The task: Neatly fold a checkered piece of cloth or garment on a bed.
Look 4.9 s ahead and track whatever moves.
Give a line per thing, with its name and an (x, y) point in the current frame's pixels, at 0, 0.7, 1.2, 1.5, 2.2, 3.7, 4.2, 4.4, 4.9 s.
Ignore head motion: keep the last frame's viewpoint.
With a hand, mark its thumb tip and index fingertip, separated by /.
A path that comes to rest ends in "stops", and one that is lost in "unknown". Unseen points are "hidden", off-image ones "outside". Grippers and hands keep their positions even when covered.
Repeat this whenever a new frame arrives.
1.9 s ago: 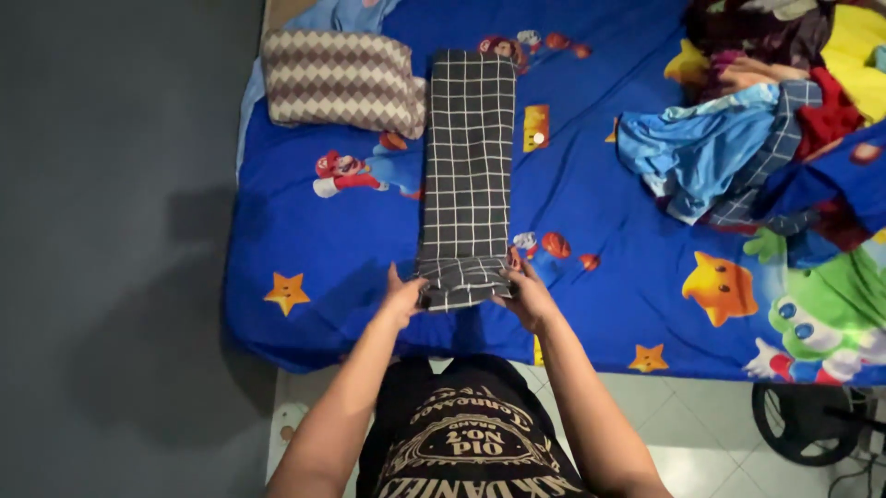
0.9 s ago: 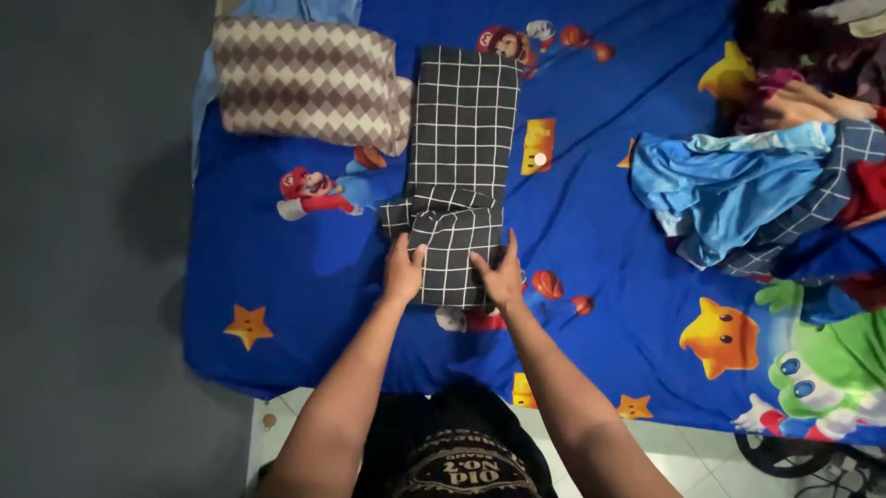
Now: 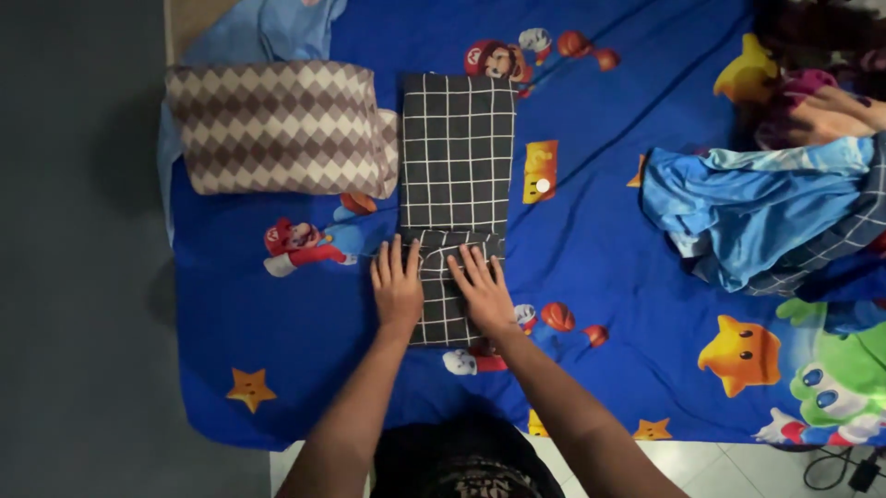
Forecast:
black checkered cloth: (454, 209) (455, 211) (451, 205) (461, 219) (495, 295) (497, 304) (494, 281) (491, 272) (479, 256)
left hand: (410, 263)/(413, 243) (457, 309)/(437, 255) (443, 323)/(433, 278) (431, 343)/(449, 313) (460, 398)/(482, 371) (450, 352)/(439, 340) (462, 341)/(436, 318) (446, 303)/(425, 284) (441, 268)/(433, 258)
right hand: (471, 283)/(450, 255) (442, 280)/(454, 241) (463, 303)/(462, 264) (482, 361)/(474, 312) (519, 391)/(521, 358) (558, 348)/(556, 320) (520, 330)/(530, 309) (521, 290)/(530, 272) (517, 250)/(549, 228)

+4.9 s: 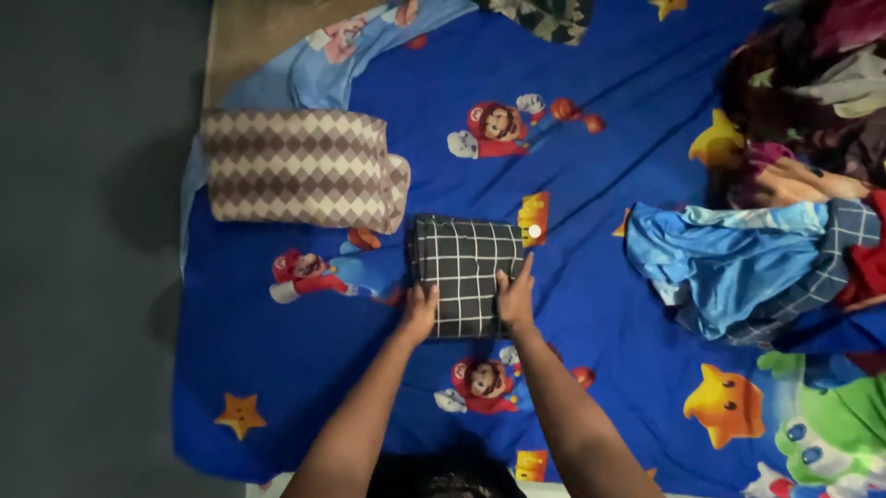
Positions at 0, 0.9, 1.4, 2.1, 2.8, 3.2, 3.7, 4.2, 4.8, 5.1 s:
black checkered cloth: (468, 275) (454, 249) (453, 246) (453, 255) (450, 260) (455, 256) (472, 262) (463, 297) (432, 312) (336, 290)
left hand: (433, 285)/(426, 276) (447, 243)/(433, 209) (444, 236)/(430, 203) (461, 273)/(456, 236) (459, 272)/(457, 237) (454, 306)/(460, 288) (446, 305)/(434, 312) (404, 285)/(393, 287) (381, 316)/(379, 320) (284, 291)/(287, 300)
right hand: (501, 271)/(531, 253) (449, 240)/(462, 205) (448, 231)/(462, 200) (467, 260)/(469, 228) (465, 260)/(470, 228) (474, 212)/(482, 179) (489, 227)/(491, 221) (497, 294)/(502, 290) (482, 325)/(477, 306) (379, 305)/(380, 285)

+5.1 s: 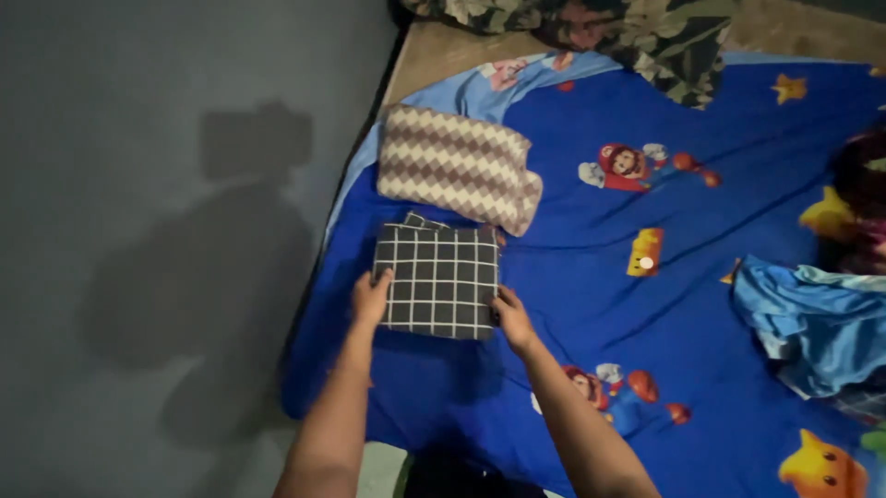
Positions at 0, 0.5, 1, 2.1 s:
black checkered cloth: (436, 279) (398, 230) (393, 222) (396, 230)
left hand: (391, 268)/(386, 279) (349, 216)/(342, 221) (385, 225)/(371, 191) (398, 225)/(392, 198)
right hand: (482, 298)/(482, 283) (441, 250)/(442, 236) (403, 244)/(412, 205) (410, 234)/(420, 201)

